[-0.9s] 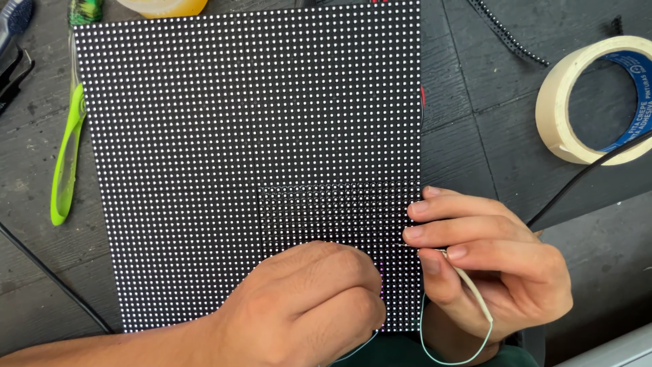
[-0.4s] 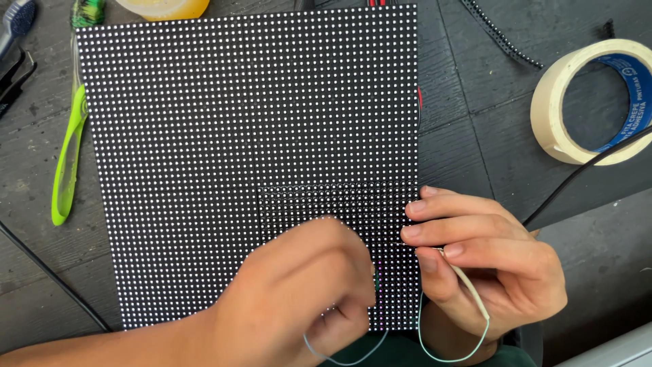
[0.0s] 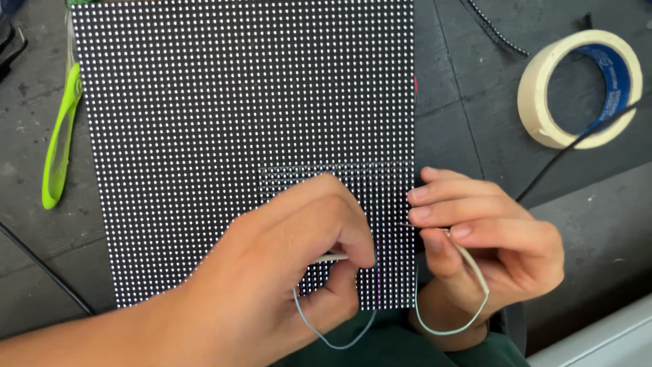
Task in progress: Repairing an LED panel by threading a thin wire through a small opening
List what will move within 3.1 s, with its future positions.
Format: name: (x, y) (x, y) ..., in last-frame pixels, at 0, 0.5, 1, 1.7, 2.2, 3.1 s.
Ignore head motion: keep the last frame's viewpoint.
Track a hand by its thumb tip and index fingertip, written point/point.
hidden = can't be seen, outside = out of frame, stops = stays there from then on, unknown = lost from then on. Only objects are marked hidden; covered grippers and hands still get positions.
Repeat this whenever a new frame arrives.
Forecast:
thin pale blue wire with white sleeved tip: (309, 324) (307, 296) (303, 273) (320, 274) (319, 268) hidden
thin pale green wire with cream sleeved tip: (485, 299) outside (403, 356) (370, 316) (366, 315) (358, 308)
left hand: (349, 262)/(359, 265) (341, 258)/(355, 260) (345, 233)/(359, 239) (363, 229)/(350, 244) (366, 225)/(353, 242) (360, 236)/(338, 241)
right hand: (437, 232)/(463, 233) (388, 336)/(408, 341) (366, 324)/(362, 312) (369, 312)/(385, 308) (365, 303)/(369, 304) (371, 300)/(375, 298)

